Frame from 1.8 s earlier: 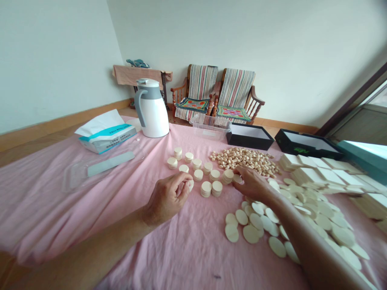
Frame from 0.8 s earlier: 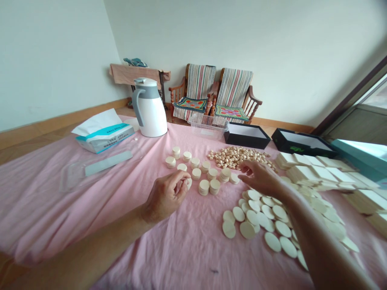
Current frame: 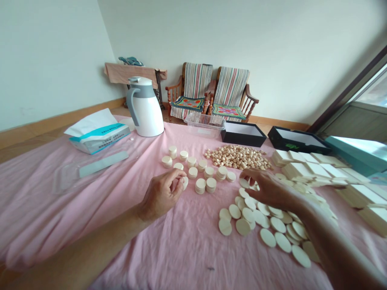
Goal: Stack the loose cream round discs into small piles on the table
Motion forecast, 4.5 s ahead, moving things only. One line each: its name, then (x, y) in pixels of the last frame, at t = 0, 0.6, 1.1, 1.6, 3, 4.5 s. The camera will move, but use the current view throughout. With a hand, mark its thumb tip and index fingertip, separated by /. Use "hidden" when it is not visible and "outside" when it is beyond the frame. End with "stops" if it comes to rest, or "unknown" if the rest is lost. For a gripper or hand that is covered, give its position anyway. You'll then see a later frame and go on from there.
cream round disc: (244, 183) (232, 175) (231, 175) (231, 175) hidden hidden
cream round disc: (244, 193) (244, 193) (243, 192) (238, 175) hidden hidden
right hand: (249, 188)/(242, 183) (231, 175)/(237, 178) (253, 195)/(241, 191) (242, 180)/(239, 178) (233, 173)/(234, 173) (237, 180)/(233, 171)

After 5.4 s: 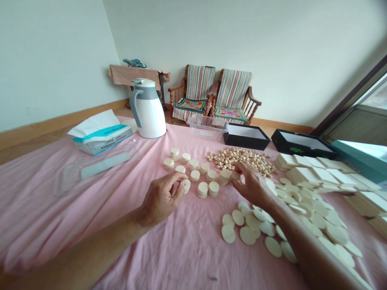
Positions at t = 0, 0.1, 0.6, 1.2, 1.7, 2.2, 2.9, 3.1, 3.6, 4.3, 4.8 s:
cream round disc: (238, 217) (238, 217) (238, 217) (238, 217) (236, 216) (226, 192) (225, 193) (225, 193) hidden hidden hidden
cream round disc: (228, 234) (228, 234) (228, 234) (228, 234) (228, 234) (228, 234) (229, 228) (233, 194) (225, 191) (225, 192) hidden
cream round disc: (228, 221) (228, 221) (228, 221) (228, 221) (228, 221) (228, 221) (228, 221) (228, 221) (228, 221) (230, 198) (226, 190)
right hand: (237, 179)/(232, 167) (240, 176)/(236, 163) (236, 179)/(233, 167) (240, 181)/(237, 175) (247, 220)/(237, 214) (231, 197)/(230, 191) (241, 234)/(227, 224) (239, 202)/(235, 196) (233, 198)/(230, 194) (239, 205)/(230, 199) (238, 196)/(230, 187)

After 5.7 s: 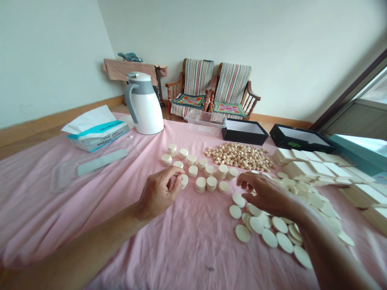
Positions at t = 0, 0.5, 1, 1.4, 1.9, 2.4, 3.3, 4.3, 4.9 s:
cream round disc: hidden (237, 190) (224, 184) (224, 184) hidden hidden hidden hidden hidden
cream round disc: hidden (239, 201) (239, 201) (239, 201) (228, 183) stops
cream round disc: (235, 211) (235, 211) (235, 211) (235, 211) (235, 211) (234, 212) (235, 192) stops
cream round disc: hidden hidden hidden hidden hidden hidden hidden (244, 177) (240, 189)
right hand: (249, 195)/(240, 190) (243, 195)/(236, 190) (228, 186)/(233, 187) (248, 204)/(243, 201) (235, 189)/(230, 183) (239, 209)/(239, 205) (248, 188)/(242, 184) (247, 180)/(242, 175) (238, 191)/(243, 190)

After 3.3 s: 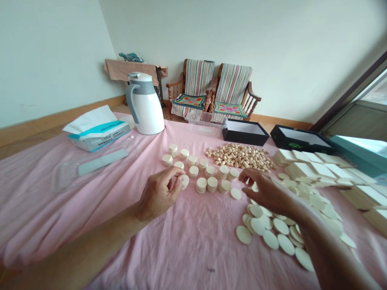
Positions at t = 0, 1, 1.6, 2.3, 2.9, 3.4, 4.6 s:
cream round disc: hidden (245, 178) (241, 190) (235, 192) (235, 192) (235, 192) hidden
right hand: (249, 189)/(243, 185) (248, 180)/(242, 176) (239, 192)/(244, 191) (242, 181)/(251, 185) (255, 179)/(260, 182) (251, 192)/(242, 188) (251, 183)/(248, 180)

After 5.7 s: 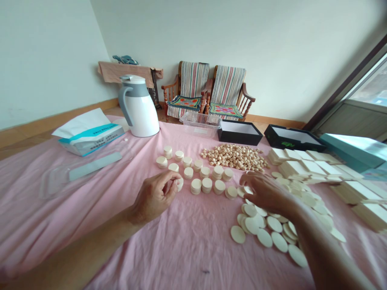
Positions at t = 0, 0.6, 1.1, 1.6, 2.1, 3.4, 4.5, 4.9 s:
cream round disc: (248, 190) (247, 188) (242, 191) (238, 177) (237, 178) hidden hidden hidden
cream round disc: hidden hidden hidden hidden hidden hidden (246, 173) (239, 177)
right hand: (248, 191)/(243, 187) (254, 190)/(246, 189) (241, 191)/(243, 190) (238, 180)/(236, 174) (254, 174)/(252, 172) (241, 176)/(239, 173) (246, 177)/(245, 174) (248, 182)/(236, 172)

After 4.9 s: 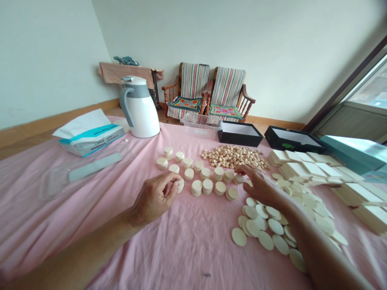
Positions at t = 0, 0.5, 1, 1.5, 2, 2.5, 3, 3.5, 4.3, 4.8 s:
cream round disc: hidden (250, 184) (250, 180) (240, 178) (239, 178) hidden hidden hidden hidden hidden
cream round disc: hidden hidden hidden hidden (253, 193) (243, 184) (233, 191) hidden hidden hidden
left hand: (175, 183)/(180, 183) (175, 184)/(180, 183) (175, 184)/(181, 184) (175, 184)/(180, 184) (176, 184)/(181, 183) (175, 183)/(179, 180) (175, 184)/(179, 181) (173, 182)/(176, 178) (171, 179)/(173, 175) (168, 175)/(171, 168)
right hand: (249, 183)/(237, 174) (254, 185)/(250, 181) (251, 182)/(246, 179) (247, 178)/(241, 174) (260, 196)/(251, 192) (246, 188)/(243, 185) (233, 192)/(238, 190) (226, 180)/(235, 193) (220, 184)/(227, 196) (221, 185)/(226, 196)

